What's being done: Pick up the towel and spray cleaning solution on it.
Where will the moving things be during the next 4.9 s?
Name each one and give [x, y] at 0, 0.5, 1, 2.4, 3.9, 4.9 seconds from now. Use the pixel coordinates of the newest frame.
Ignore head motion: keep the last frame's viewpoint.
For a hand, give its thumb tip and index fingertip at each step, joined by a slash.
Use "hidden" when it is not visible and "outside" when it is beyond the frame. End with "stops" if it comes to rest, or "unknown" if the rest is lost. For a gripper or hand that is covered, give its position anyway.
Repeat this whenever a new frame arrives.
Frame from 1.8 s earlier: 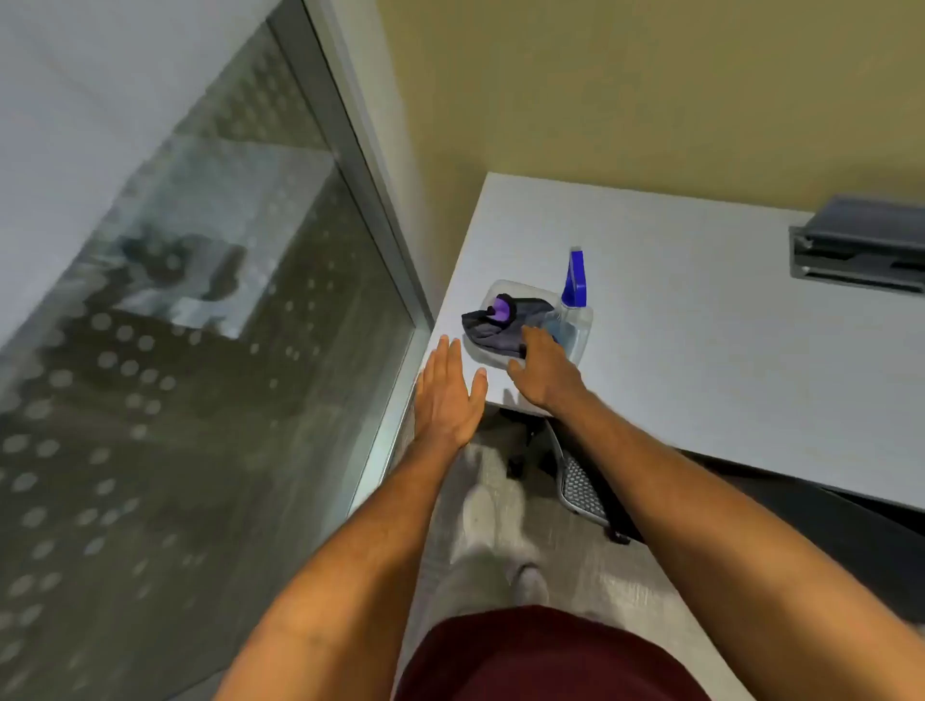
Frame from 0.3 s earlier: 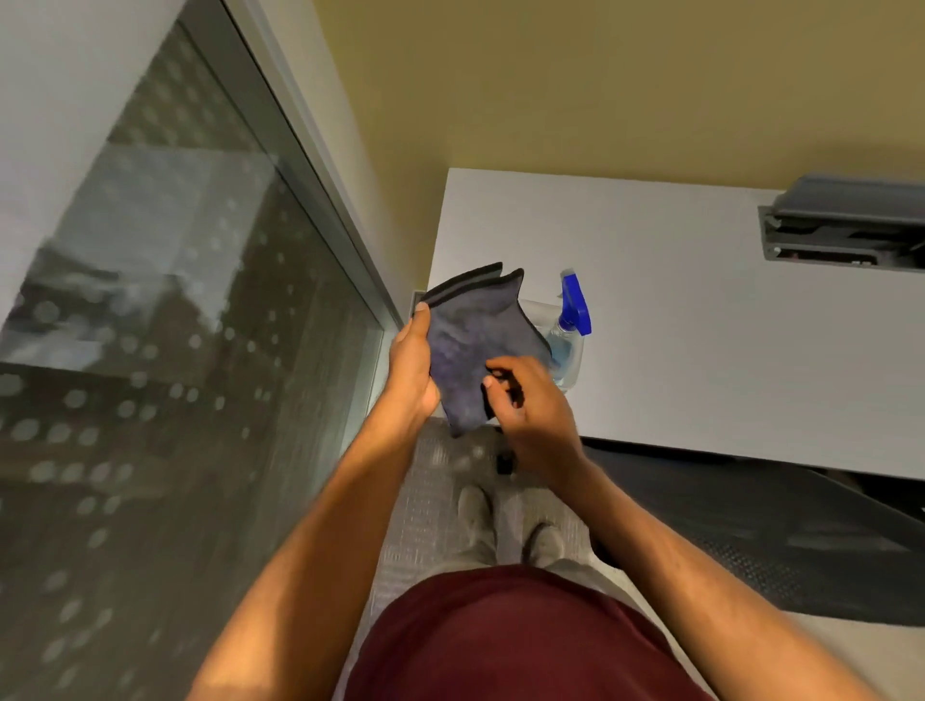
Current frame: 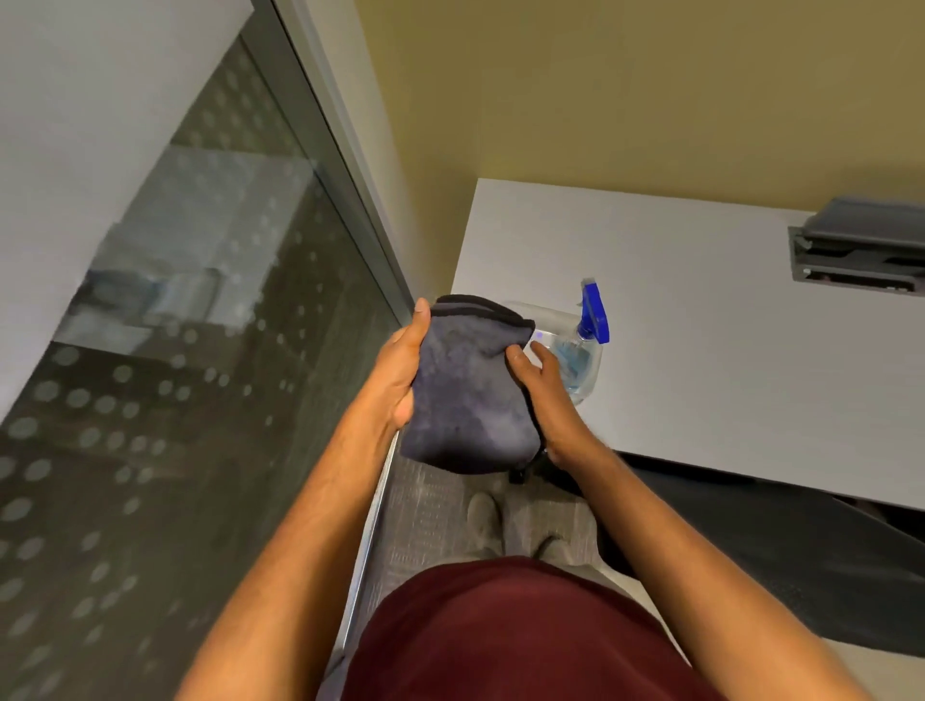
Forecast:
gray and purple towel: [468, 384] [467, 391] [457, 384] [453, 312] [451, 300] [429, 294]
spray bottle with blue trigger: [581, 341] [581, 341] [581, 341] [552, 333] [564, 362] [506, 353]
left hand: [430, 304]/[462, 323] [435, 358]/[458, 364] [425, 340]/[443, 355] [399, 270]/[435, 282] [387, 250]/[431, 259] [384, 246]/[430, 261]
right hand: [504, 347]/[509, 341] [510, 346]/[499, 352] [575, 357]/[612, 355] [518, 272]/[522, 267] [509, 261]/[519, 261] [449, 312]/[474, 325]

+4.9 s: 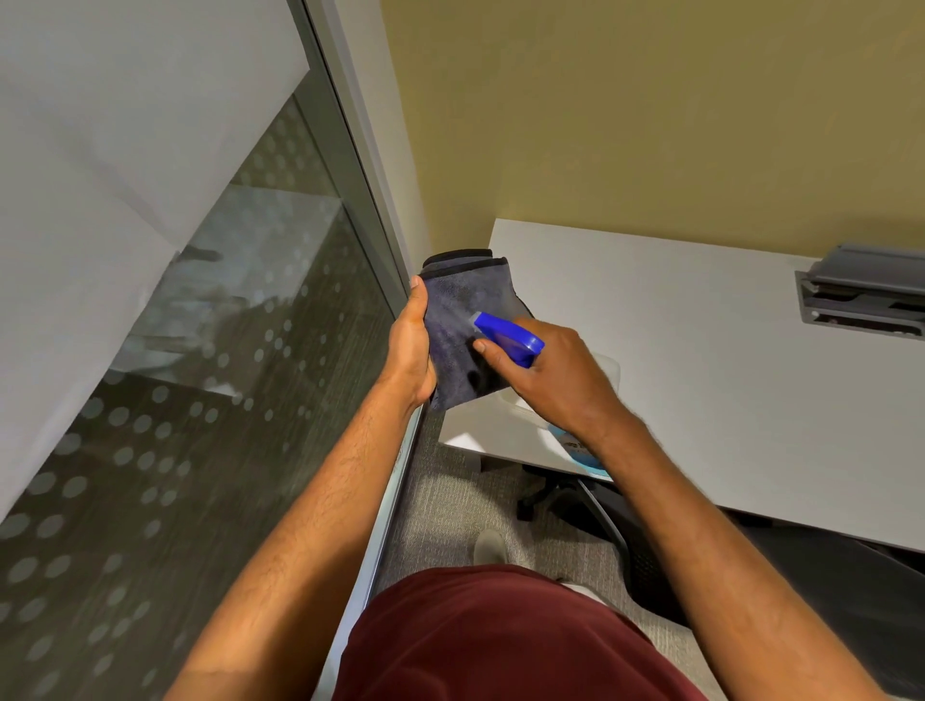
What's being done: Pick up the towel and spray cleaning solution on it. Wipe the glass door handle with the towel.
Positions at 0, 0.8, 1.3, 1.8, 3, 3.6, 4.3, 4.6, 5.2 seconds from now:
gray and purple towel: [460, 325] [483, 342] [488, 353] [484, 362] outside outside outside hidden outside
spray bottle with blue trigger: [542, 383] [619, 336] [600, 366] [606, 369] outside hidden hidden hidden hidden
left hand: [420, 280]/[461, 294] [430, 295]/[460, 308] [431, 304]/[462, 316] [424, 313]/[459, 325] outside outside outside unknown
right hand: [485, 342]/[507, 356] [611, 298]/[639, 292] [593, 334]/[626, 322] [601, 344]/[660, 323] outside outside outside unknown

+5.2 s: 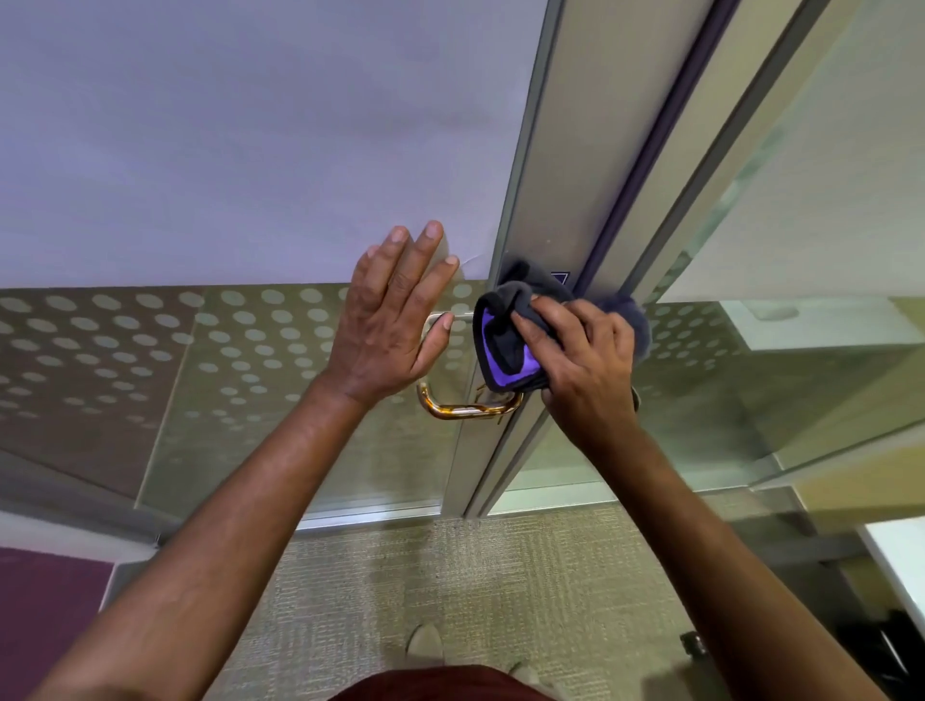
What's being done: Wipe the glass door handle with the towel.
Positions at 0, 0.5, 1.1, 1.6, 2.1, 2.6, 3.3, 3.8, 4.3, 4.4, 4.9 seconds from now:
gray and purple towel: [517, 332] [503, 365] [487, 375] [532, 329] [508, 360] [479, 377] [495, 378] [517, 395] [516, 413] [514, 411] [492, 410]
right hand: [552, 348]/[528, 309] [532, 369]/[506, 343] [505, 368]/[482, 360] [547, 354]/[538, 311] [531, 370]/[513, 337] [496, 376]/[488, 366] [515, 377]/[493, 361] [518, 424]/[523, 364] [509, 420]/[503, 375] [504, 426]/[502, 382] [481, 448]/[511, 387]

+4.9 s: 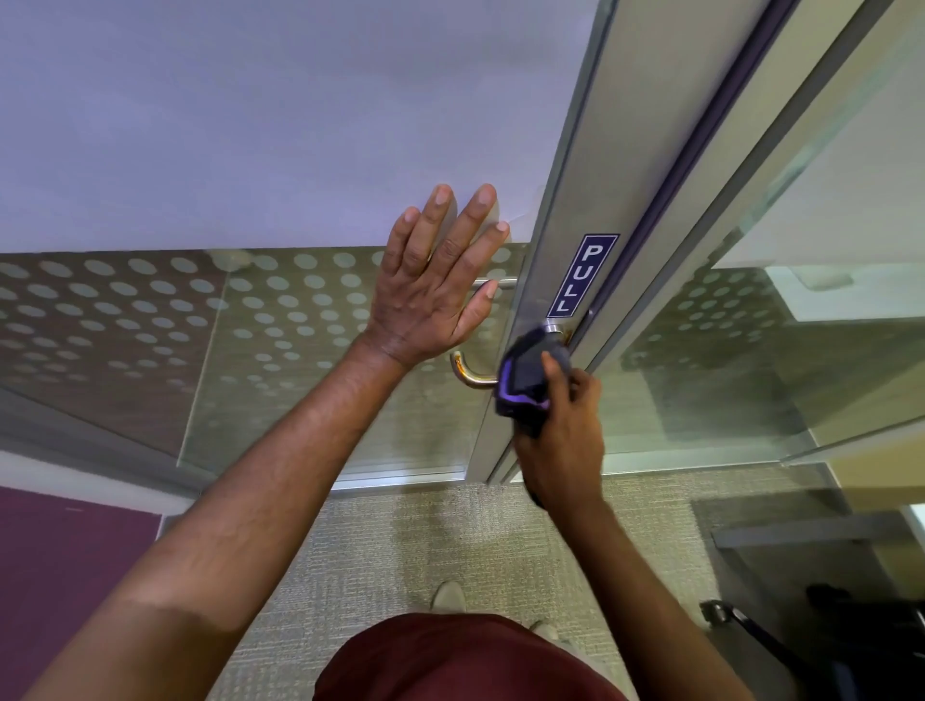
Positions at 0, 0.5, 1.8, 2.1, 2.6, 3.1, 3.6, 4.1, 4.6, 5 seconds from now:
gray and purple towel: [528, 380] [494, 384] [539, 394] [461, 401] [513, 385] [525, 380] [435, 387] [470, 408] [516, 419] [563, 443]
right hand: [516, 418]/[548, 357] [485, 425]/[521, 360] [439, 384]/[471, 380] [489, 413]/[478, 361] [512, 401]/[535, 355] [503, 405]/[547, 346] [448, 403]/[468, 369] [496, 432]/[488, 371] [524, 398]/[543, 365] [562, 426]/[567, 408]

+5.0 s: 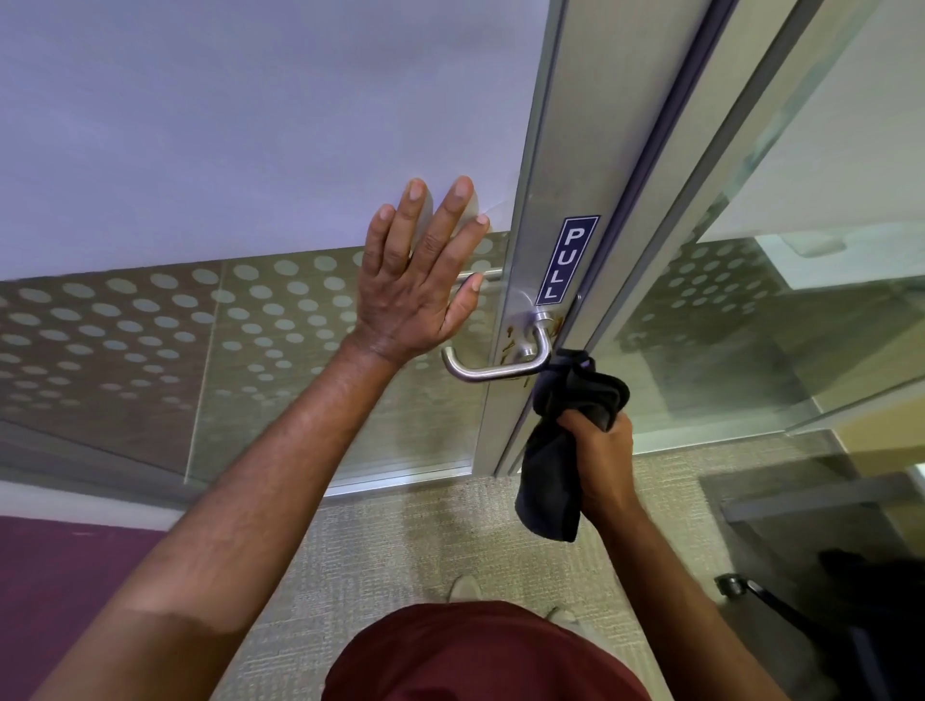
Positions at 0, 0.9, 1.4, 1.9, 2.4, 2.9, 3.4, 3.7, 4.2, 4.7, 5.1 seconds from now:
gray and purple towel: [561, 431] [505, 345] [532, 323] [516, 337] [529, 354] [569, 426] [560, 339] [558, 358] [541, 402] [564, 337] [558, 359]
right hand: [558, 414]/[562, 395] [505, 357]/[511, 346] [523, 347]/[535, 302] [519, 356]/[516, 333] [450, 383]/[466, 346] [578, 405]/[583, 386] [528, 363]/[563, 320] [536, 384]/[561, 329] [537, 394]/[538, 383] [538, 362]/[555, 328] [543, 375]/[549, 351]

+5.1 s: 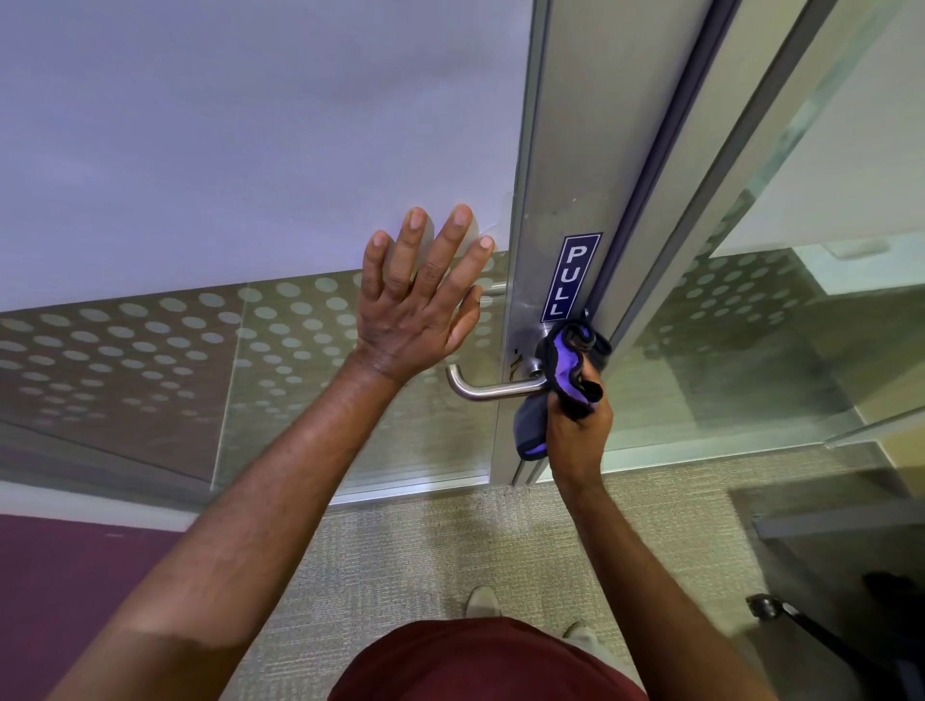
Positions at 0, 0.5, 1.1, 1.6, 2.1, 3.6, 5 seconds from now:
gray and purple towel: [567, 376] [557, 404] [521, 447] [541, 431] [499, 438] [508, 427] [571, 392]
right hand: [551, 392]/[557, 367] [552, 397]/[554, 381] [532, 421]/[533, 415] [546, 415]/[551, 394] [508, 418]/[512, 408] [520, 406]/[518, 400] [574, 375]/[572, 355]

